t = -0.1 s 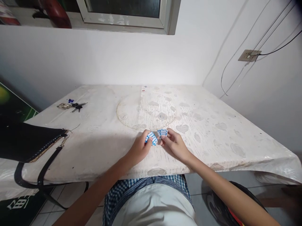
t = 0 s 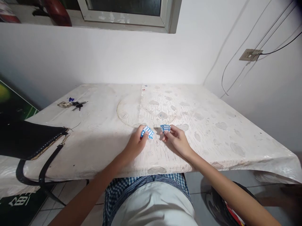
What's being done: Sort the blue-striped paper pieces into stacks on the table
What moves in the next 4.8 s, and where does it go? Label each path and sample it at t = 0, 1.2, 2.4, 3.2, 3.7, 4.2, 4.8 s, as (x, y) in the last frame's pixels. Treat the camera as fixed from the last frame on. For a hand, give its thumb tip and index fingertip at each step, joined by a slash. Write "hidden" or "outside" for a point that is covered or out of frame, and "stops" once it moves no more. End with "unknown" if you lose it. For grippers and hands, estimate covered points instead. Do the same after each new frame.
bunch of blue-striped paper pieces: (155, 131) (144, 100) (146, 92) (144, 95) (150, 106) (148, 112) (147, 106)
left hand: (147, 132)/(148, 132) (137, 98)/(137, 99) (142, 90)/(143, 84) (144, 98)/(146, 92) (144, 95)/(144, 87) (147, 116)/(150, 106) (149, 101)/(148, 104)
right hand: (165, 131)/(164, 133) (156, 100)/(153, 101) (156, 93)/(155, 89) (151, 94)/(147, 91) (154, 89)/(150, 88) (151, 116)/(147, 110) (148, 99)/(149, 101)

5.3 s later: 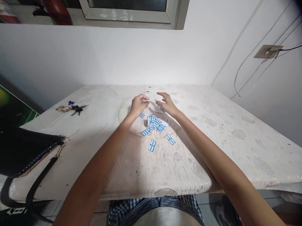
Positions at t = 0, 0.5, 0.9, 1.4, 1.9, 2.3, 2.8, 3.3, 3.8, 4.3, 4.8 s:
bunch of blue-striped paper pieces: (153, 124) (154, 124) (154, 125) (154, 124) (155, 125) (155, 126) (156, 122) (156, 103) (156, 108) (155, 126) (156, 125)
left hand: (150, 102)/(149, 101) (152, 116)/(152, 108) (152, 128)/(154, 119) (151, 127)/(153, 107) (153, 125)/(156, 111) (153, 126)/(154, 121) (155, 121)/(153, 118) (155, 101)/(156, 95) (156, 103)/(156, 99) (154, 103)/(154, 96) (153, 128)/(153, 111)
right hand: (157, 102)/(156, 94) (158, 119)/(157, 109) (155, 124)/(151, 106) (159, 112)/(154, 105) (159, 115)/(153, 112) (157, 128)/(155, 121) (158, 118)/(156, 117) (162, 99)/(159, 97) (159, 99)/(156, 97) (159, 95)/(155, 96) (159, 119)/(155, 111)

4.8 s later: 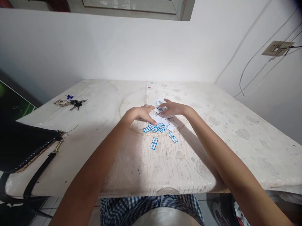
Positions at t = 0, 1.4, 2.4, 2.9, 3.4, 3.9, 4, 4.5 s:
bunch of blue-striped paper pieces: (158, 122) (152, 119) (155, 116) (156, 116) (157, 117) (160, 120) (160, 120) (156, 122)
left hand: (154, 125)/(155, 108) (144, 107)/(139, 99) (156, 148)/(160, 135) (155, 145)/(151, 138) (150, 134)/(151, 131) (147, 117)/(145, 120) (147, 110)/(147, 113) (145, 120)/(138, 108)
right hand: (161, 116)/(157, 108) (158, 109)/(160, 102) (167, 104)/(162, 101) (170, 116)/(168, 114) (171, 135)/(168, 126) (171, 122)/(169, 107) (170, 114)/(169, 98) (170, 128)/(167, 123)

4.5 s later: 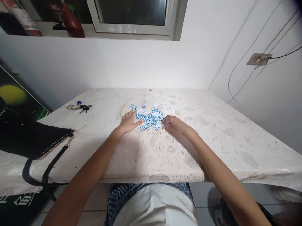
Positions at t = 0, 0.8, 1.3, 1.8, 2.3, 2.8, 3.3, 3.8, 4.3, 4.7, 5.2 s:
small stack of blue-striped paper pieces: hidden hidden hidden hidden (147, 124) (154, 126) (155, 124) stops
left hand: (142, 120)/(137, 111) (142, 120)/(138, 112) (142, 118)/(141, 120) (144, 132)/(144, 129) (145, 122)/(148, 123) (155, 126)/(155, 121) (157, 125)/(152, 124) (158, 123)/(154, 125) stops
right hand: (164, 127)/(161, 123) (168, 129)/(160, 124) (170, 124)/(159, 117) (172, 123)/(158, 113) (164, 120)/(159, 112) (156, 124)/(153, 123) (157, 124)/(154, 120) (158, 124)/(155, 117) (158, 123)/(154, 120) stops

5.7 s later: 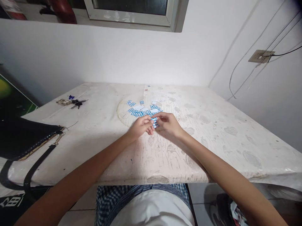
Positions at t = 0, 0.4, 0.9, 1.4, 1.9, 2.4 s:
small stack of blue-striped paper pieces: (154, 122) (153, 121) (149, 116) (150, 116) (153, 121) (156, 124)
left hand: (156, 121)/(152, 124) (155, 119)/(151, 121) (151, 115)/(147, 118) (151, 116)/(148, 118) (155, 120)/(150, 122) (158, 124)/(155, 125)
right hand: (157, 121)/(152, 119) (159, 117)/(155, 112) (161, 130)/(159, 126) (166, 122)/(166, 127) (159, 120)/(156, 119) (158, 121)/(155, 119)

